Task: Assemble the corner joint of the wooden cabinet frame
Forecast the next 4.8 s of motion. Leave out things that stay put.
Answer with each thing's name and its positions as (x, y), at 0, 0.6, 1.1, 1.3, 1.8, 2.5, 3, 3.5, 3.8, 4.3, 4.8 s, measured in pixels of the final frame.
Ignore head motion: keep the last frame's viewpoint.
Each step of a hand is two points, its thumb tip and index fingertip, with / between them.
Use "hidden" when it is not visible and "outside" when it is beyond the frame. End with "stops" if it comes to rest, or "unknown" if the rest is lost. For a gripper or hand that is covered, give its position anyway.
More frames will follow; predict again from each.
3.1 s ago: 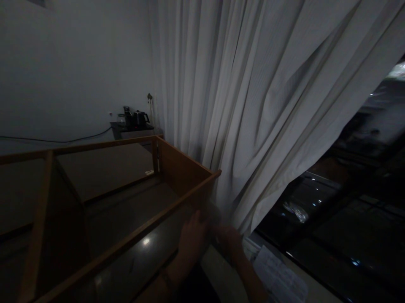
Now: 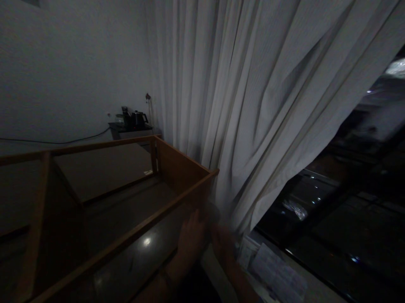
right hand: (214, 225)/(208, 231) (214, 225)/(213, 232) (214, 225)/(207, 227) (213, 230)/(211, 222) (213, 228)/(209, 231) (211, 230)/(207, 233) (212, 225)/(205, 235) (212, 237)/(205, 235) (213, 228)/(207, 229) (212, 227)/(211, 221) (213, 227)/(208, 234)

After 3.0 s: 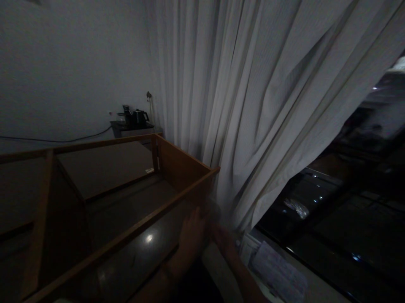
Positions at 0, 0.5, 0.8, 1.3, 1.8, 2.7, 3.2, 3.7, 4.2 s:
right hand: (213, 223)/(206, 232) (213, 235)/(207, 233) (214, 226)/(208, 226) (213, 225)/(212, 219) (214, 224)/(209, 231) (215, 226)/(213, 221) (213, 228)/(209, 228) (212, 224)/(207, 232) (215, 227)/(215, 234)

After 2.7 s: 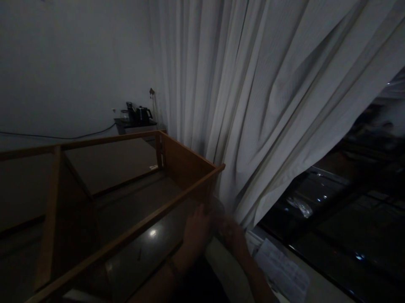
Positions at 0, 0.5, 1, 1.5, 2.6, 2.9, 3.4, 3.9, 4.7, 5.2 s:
right hand: (219, 224)/(217, 218) (217, 225)/(213, 225) (216, 222)/(211, 229) (219, 224)/(219, 231) (216, 222)/(213, 231) (217, 226)/(217, 227) (215, 227)/(215, 228) (215, 227)/(214, 228) (221, 220)/(220, 222) (222, 225)/(219, 224)

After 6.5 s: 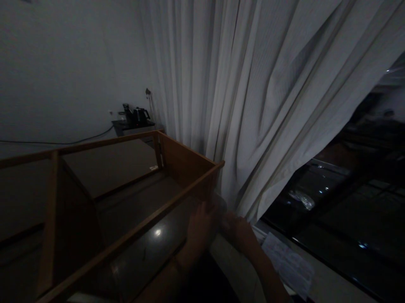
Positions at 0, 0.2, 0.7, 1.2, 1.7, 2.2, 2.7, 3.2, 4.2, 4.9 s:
right hand: (224, 223)/(220, 216) (219, 225)/(217, 220) (219, 225)/(216, 222) (218, 220)/(218, 223) (219, 215)/(215, 222) (220, 216)/(217, 224) (221, 216)/(215, 220) (222, 222)/(220, 223) (222, 225)/(220, 221) (219, 215)/(216, 224)

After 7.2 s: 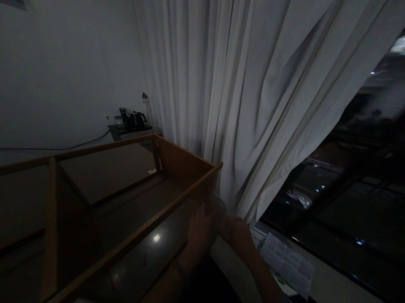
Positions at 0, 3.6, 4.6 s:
small screwdriver: (226, 231) (223, 220) (225, 228)

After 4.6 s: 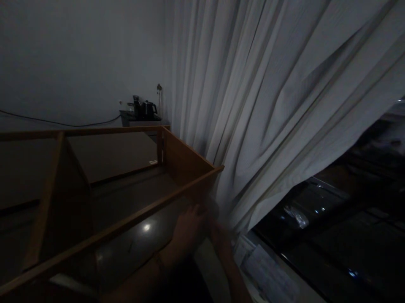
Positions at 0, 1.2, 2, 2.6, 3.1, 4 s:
right hand: (211, 220)/(205, 228) (210, 224)/(209, 220) (210, 224)/(207, 228) (208, 227)/(210, 223) (213, 219)/(208, 226) (212, 226)/(211, 220)

